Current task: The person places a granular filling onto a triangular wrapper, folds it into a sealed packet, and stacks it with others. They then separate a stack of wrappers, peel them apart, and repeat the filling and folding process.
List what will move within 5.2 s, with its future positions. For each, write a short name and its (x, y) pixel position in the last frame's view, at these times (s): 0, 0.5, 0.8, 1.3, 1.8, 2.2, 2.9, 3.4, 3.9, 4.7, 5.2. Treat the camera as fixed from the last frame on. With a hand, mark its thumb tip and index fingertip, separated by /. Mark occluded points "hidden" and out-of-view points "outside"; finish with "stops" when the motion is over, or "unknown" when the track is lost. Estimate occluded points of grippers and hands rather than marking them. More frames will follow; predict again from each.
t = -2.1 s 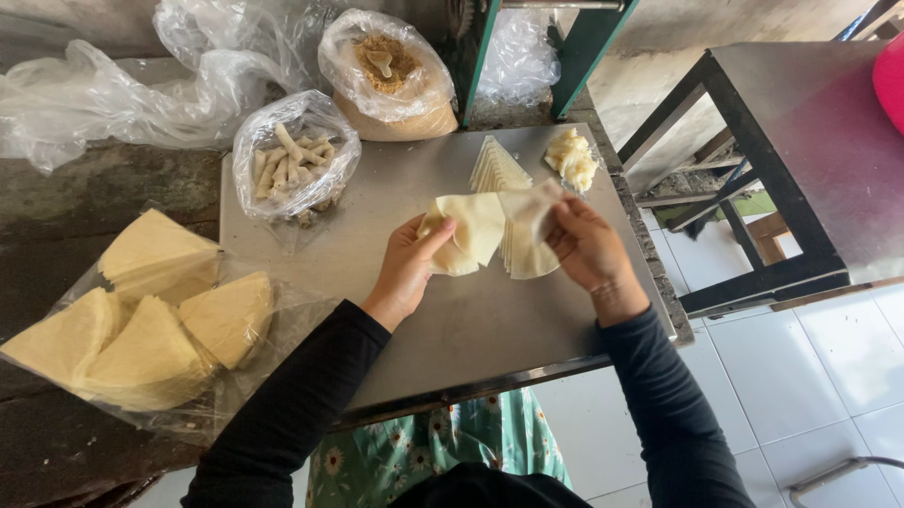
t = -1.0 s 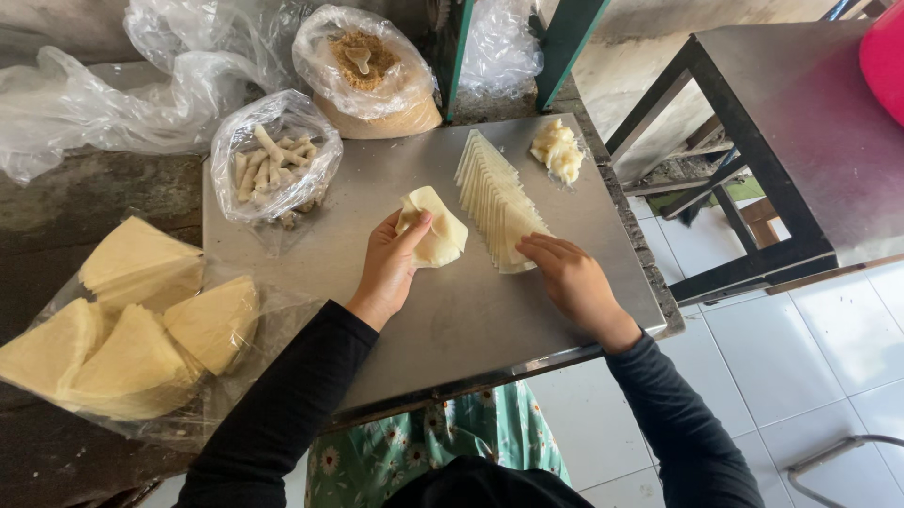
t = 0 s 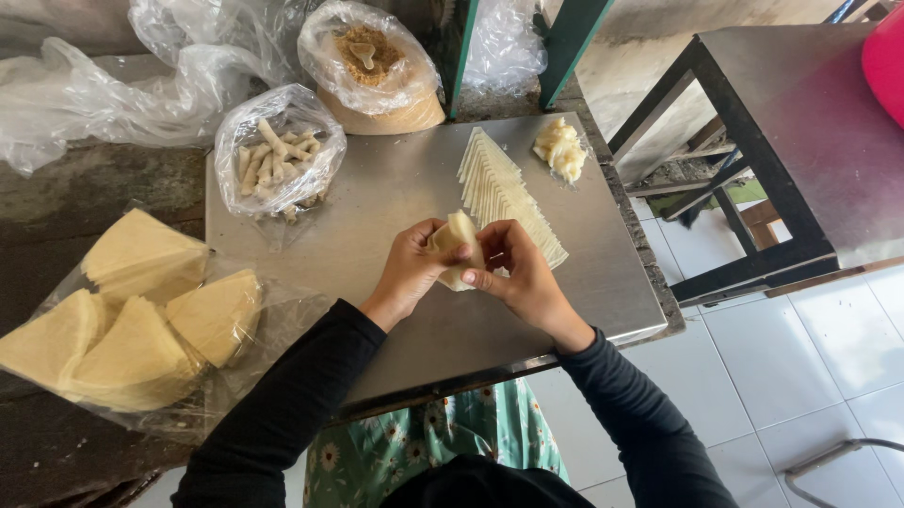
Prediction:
small stack of triangular wrappers: (459, 251) (454, 243) (424, 224) (427, 227) (429, 226) (431, 227) (446, 237) (476, 279) (477, 273) (446, 232) (448, 234)
thin triangular wrapper: hidden (507, 227) (547, 200) (589, 227) (523, 240) (529, 247) (528, 251) (540, 247) (540, 247) hidden hidden
thin triangular wrapper: hidden hidden hidden hidden hidden hidden hidden hidden (510, 275) (528, 251) (529, 254)
left hand: (469, 249)/(463, 242) (445, 224)/(450, 229) (414, 206)/(418, 209) (417, 207)/(420, 210) (419, 207)/(422, 211) (422, 207)/(424, 212) (443, 223)/(446, 226) (474, 256)/(485, 262) (469, 254)/(485, 250) (427, 214)/(442, 198) (430, 215)/(447, 199)
right hand: (466, 276)/(479, 241) (536, 214)/(517, 207) (573, 201)/(561, 181) (606, 202)/(596, 207) (544, 249)/(523, 232) (550, 275)/(523, 252) (509, 281)/(513, 244) (494, 261)/(473, 242) (515, 256)/(491, 249) (552, 263)/(525, 233) (546, 277)/(520, 248)

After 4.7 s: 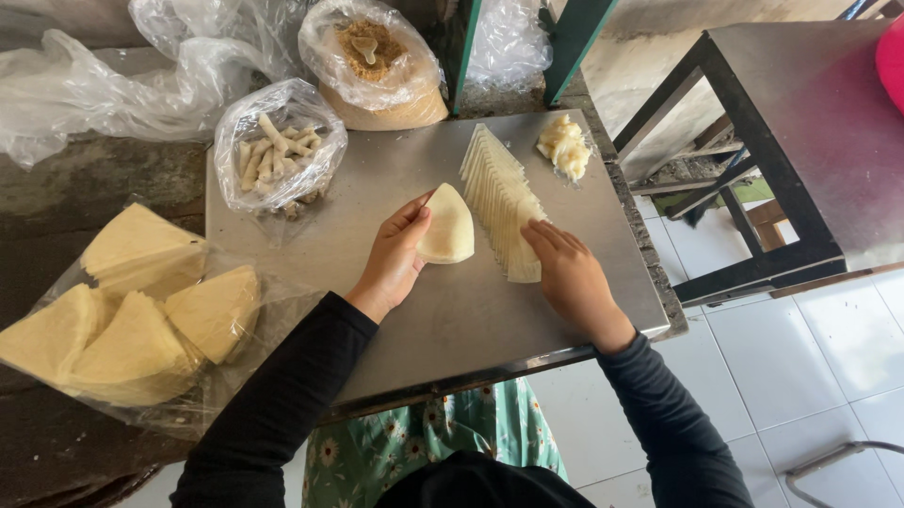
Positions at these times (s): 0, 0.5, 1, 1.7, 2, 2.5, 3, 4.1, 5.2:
small stack of triangular wrappers: (446, 227) (448, 229) (449, 230) (450, 232) (451, 232) (468, 236) (476, 235) (472, 252) (454, 233)
thin triangular wrapper: hidden hidden hidden hidden hidden hidden hidden (528, 229) (530, 256)
left hand: (426, 210)/(442, 193) (430, 211)/(447, 194) (431, 211)/(448, 197) (433, 214)/(450, 199) (434, 214)/(450, 199) (450, 254)/(466, 203) (461, 261)/(473, 210) (463, 240)/(474, 221) (444, 226)/(453, 207)
right hand: (552, 258)/(526, 228) (547, 273)/(521, 243) (543, 281)/(518, 242) (546, 283)/(513, 250) (571, 272)/(562, 245) (549, 259)/(553, 245) (472, 276)/(474, 256) (553, 221)/(532, 217) (560, 277)/(526, 259)

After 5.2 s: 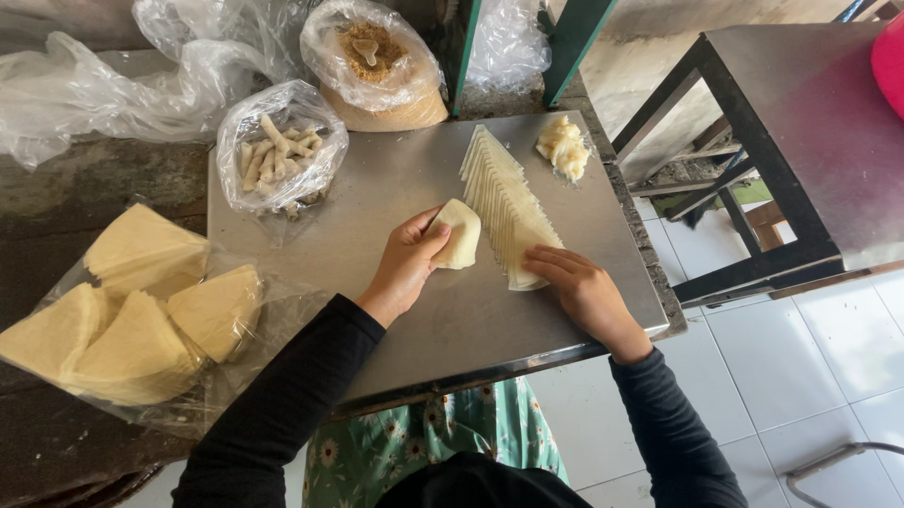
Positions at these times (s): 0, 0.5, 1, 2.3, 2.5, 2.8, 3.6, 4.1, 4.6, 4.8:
small stack of triangular wrappers: (456, 234) (456, 235) (471, 236) (481, 258) (460, 235) (458, 233) (459, 233) (477, 238) (488, 240) (488, 240)
thin triangular wrapper: hidden hidden hidden (524, 242) (566, 213) (535, 249) (536, 257) (539, 257) (560, 260) (560, 260)
left hand: (446, 226)/(456, 208) (447, 227)/(456, 209) (457, 242)/(471, 207) (477, 257)/(488, 228) (456, 235)/(463, 211) (452, 230)/(459, 208) (453, 233)/(460, 210) (464, 261)/(474, 212) (481, 258)/(484, 219) (480, 260)/(484, 220)
right hand: (561, 278)/(528, 260) (555, 283)/(528, 262) (528, 301)/(523, 261) (546, 240)/(535, 228) (588, 208)/(581, 196) (552, 253)/(531, 236) (555, 283)/(527, 261) (511, 295)/(515, 262) (491, 265)/(488, 252) (482, 274)/(488, 258)

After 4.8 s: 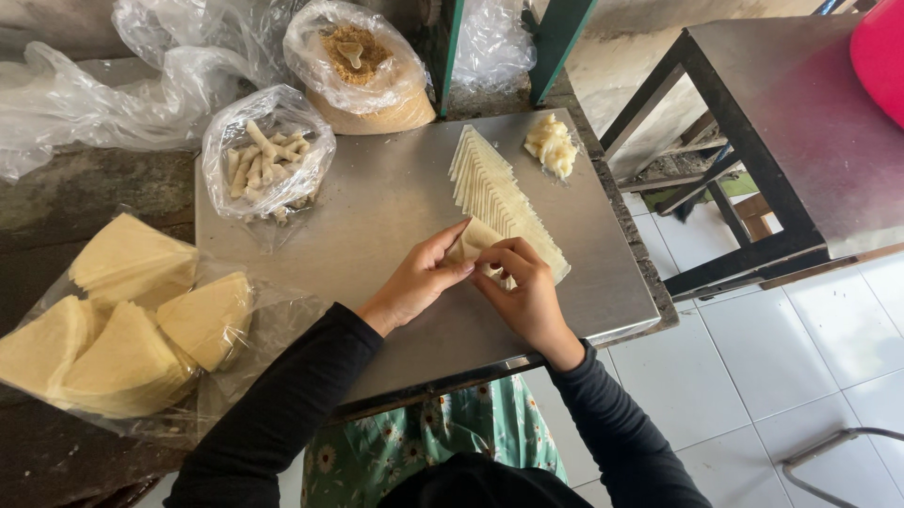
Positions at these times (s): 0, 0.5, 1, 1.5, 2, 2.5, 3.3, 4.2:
thin triangular wrapper: hidden hidden (534, 245) (533, 252) (536, 258) (588, 236) (531, 263) (533, 265)
left hand: (470, 261)/(473, 222) (470, 256)/(479, 227) (460, 250)/(477, 224) (448, 238)/(462, 215) stops
right hand: (473, 275)/(478, 259) (483, 263)/(491, 254) (569, 221)/(552, 216) (561, 244)/(546, 225) (534, 272)/(525, 254) (610, 226)/(606, 212) (538, 277)/(525, 254) (527, 284)/(513, 263)

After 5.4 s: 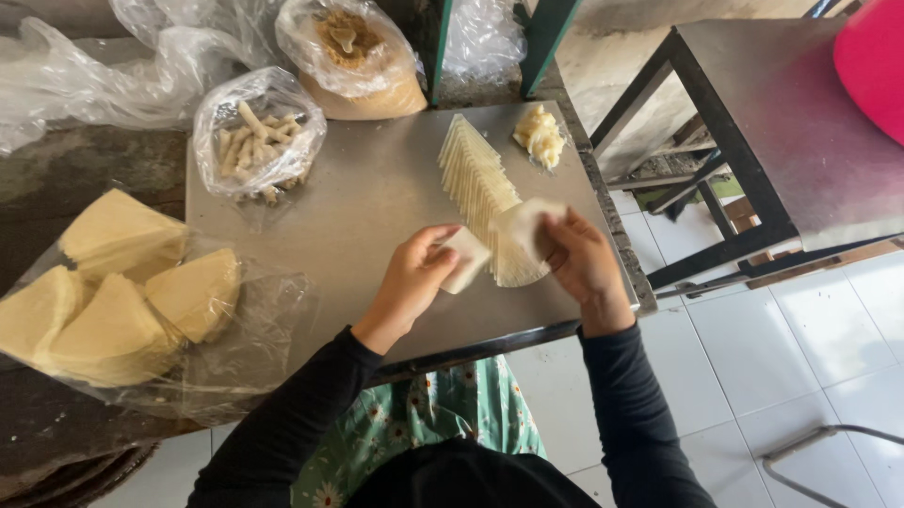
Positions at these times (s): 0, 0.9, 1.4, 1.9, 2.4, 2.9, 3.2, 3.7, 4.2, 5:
small stack of triangular wrappers: (463, 258) (471, 271) (479, 275) (530, 279) (527, 280) (527, 278) (540, 280) stops
thin triangular wrapper: (527, 229) (527, 261) (529, 273) hidden hidden hidden hidden hidden hidden hidden
left hand: (453, 255)/(457, 228) (466, 279)/(465, 246) (475, 283)/(474, 249) (526, 291)/(527, 263) (527, 293)/(519, 287) (529, 297)/(520, 291) (534, 298)/(519, 284) (534, 280)/(483, 212) (533, 267)/(481, 202) (531, 275)/(475, 201)
right hand: (554, 215)/(540, 206) (544, 280)/(525, 259) (531, 303)/(520, 270) (543, 258)/(541, 254) (531, 256)/(537, 245) (533, 256)/(547, 250) (562, 232)/(561, 224) (567, 164)/(544, 145) (575, 173)/(552, 167) (562, 253)/(518, 242)

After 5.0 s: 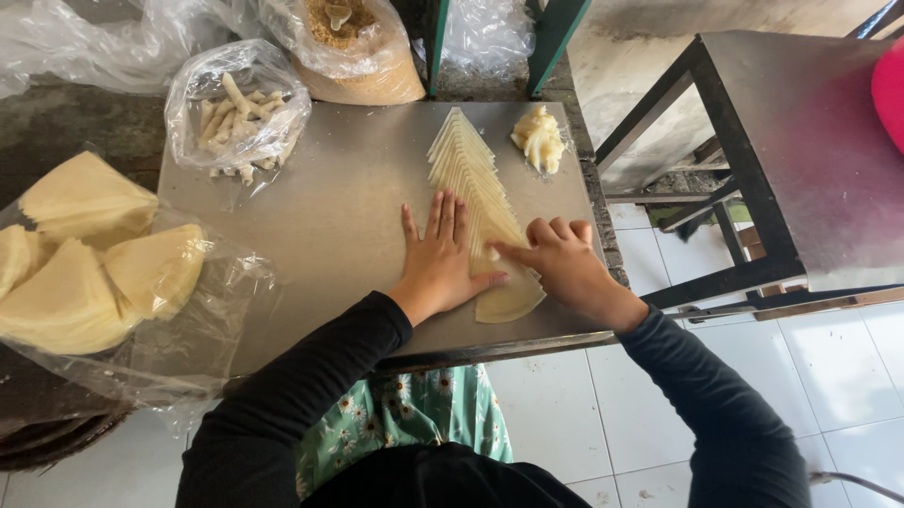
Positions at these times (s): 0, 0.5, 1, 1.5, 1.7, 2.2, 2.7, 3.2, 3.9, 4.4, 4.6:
left hand: (506, 281)/(457, 200) (507, 280)/(450, 193) (504, 275)/(450, 193) (502, 271)/(450, 192) (502, 271)/(449, 191) (504, 264)/(450, 184) (498, 248)/(446, 172) (492, 237)/(442, 164) stops
right hand: (540, 262)/(495, 245) (536, 242)/(486, 255) (529, 226)/(481, 243) (519, 188)/(466, 198) (524, 165)/(466, 178) (527, 211)/(469, 186) (519, 188)/(476, 187) (498, 157)/(453, 158) (566, 142)/(513, 110) (564, 179)/(536, 166) (550, 174)/(500, 152)

